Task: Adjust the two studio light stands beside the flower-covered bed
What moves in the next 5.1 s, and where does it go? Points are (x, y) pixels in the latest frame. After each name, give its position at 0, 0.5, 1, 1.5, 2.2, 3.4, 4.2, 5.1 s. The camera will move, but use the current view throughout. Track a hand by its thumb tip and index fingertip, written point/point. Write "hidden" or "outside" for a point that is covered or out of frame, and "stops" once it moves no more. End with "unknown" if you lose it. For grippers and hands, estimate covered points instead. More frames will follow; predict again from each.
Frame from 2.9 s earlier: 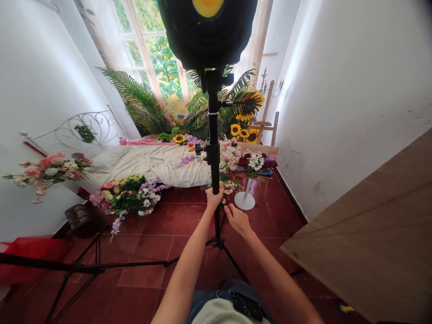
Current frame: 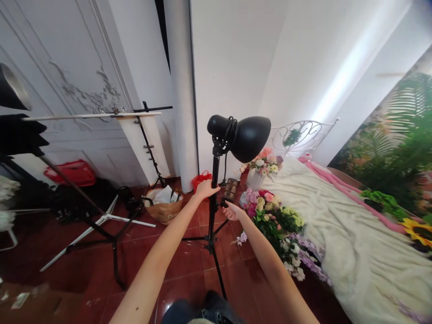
black dome reflector lamp on tripod stand: (215, 183) (216, 186) (218, 187) (220, 186) (218, 185) (221, 191) (229, 164) (224, 171)
left hand: (221, 187)/(216, 186) (219, 186)/(215, 189) (217, 186)/(214, 189) (217, 187)/(214, 189) (213, 189)/(212, 186) (214, 197)/(218, 195) (217, 192)/(216, 194) (218, 193)/(216, 197)
right hand: (225, 202)/(225, 208) (221, 202)/(223, 204) (222, 206)/(221, 203) (221, 205)/(218, 202) (219, 212)/(225, 195) (206, 192)/(204, 190) (207, 159)/(209, 159) (221, 199)/(221, 200)

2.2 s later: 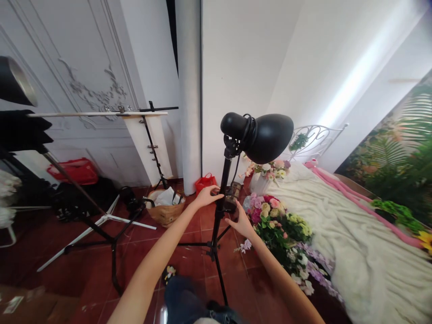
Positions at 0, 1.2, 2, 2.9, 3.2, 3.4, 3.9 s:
black dome reflector lamp on tripod stand: (223, 189) (222, 190) (228, 160) (227, 169) stops
left hand: (223, 195)/(222, 191) (222, 202)/(226, 201) (226, 198)/(225, 199) (227, 199)/(224, 203) stops
right hand: (228, 219)/(235, 202) (214, 197)/(212, 195) (219, 162)/(220, 162) (230, 205)/(229, 206) (231, 202)/(230, 207) (230, 208)/(232, 203) (235, 203)/(234, 198)

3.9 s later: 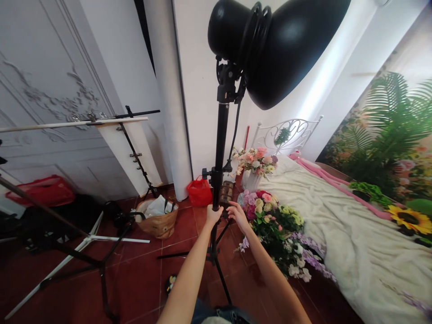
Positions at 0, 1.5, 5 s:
black dome reflector lamp on tripod stand: (217, 175) (217, 174) outside
right hand: (230, 209)/(229, 204) (222, 204)/(222, 209) unknown

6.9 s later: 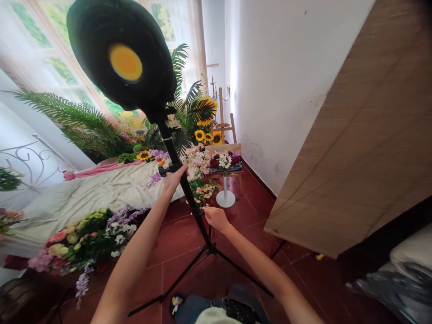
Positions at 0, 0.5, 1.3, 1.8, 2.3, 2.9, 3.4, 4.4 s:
black LED studio light with yellow chip on tripod stand: (178, 167) (187, 190) (186, 189) (187, 190) (187, 191) (188, 191) (188, 190) (193, 201)
left hand: (186, 167)/(186, 173) (195, 188)/(194, 194) (194, 188)/(193, 193) (194, 190)/(193, 194) stops
right hand: (208, 215)/(207, 218) (216, 239)/(220, 244) (203, 217)/(209, 219) (195, 217)/(201, 211) (196, 212)/(201, 219) (200, 211)/(198, 220) (197, 213)/(204, 215) (196, 224)/(198, 217)

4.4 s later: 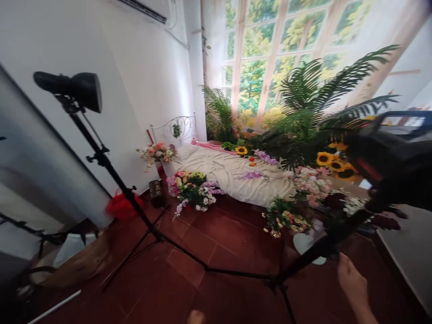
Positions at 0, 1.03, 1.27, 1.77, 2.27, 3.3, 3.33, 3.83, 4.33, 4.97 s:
black dome reflector lamp on tripod stand: hidden (98, 161) (98, 161) (97, 158) (98, 158) (89, 154) (100, 159) (89, 154) (94, 161) (104, 174)
right hand: (340, 258)/(336, 251) (143, 227)/(144, 230) (126, 210)/(129, 214) (127, 183)/(129, 187) (123, 184)/(126, 186) unknown

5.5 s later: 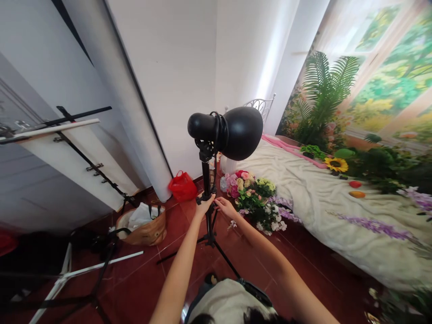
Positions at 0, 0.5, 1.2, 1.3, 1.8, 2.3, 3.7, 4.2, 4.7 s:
black dome reflector lamp on tripod stand: (207, 194) (207, 194) (207, 194) (206, 194) (204, 194) (202, 193) (199, 190) (206, 198) (223, 218)
left hand: (215, 194)/(213, 197) (215, 195)/(213, 198) (215, 194)/(213, 198) (214, 194)/(213, 198) (212, 195)/(211, 196) (211, 194)/(210, 196) (210, 192)/(210, 194) (214, 196)/(211, 197) outside
right hand: (216, 201)/(214, 202) (222, 196)/(220, 194) (217, 200)/(215, 200) stops

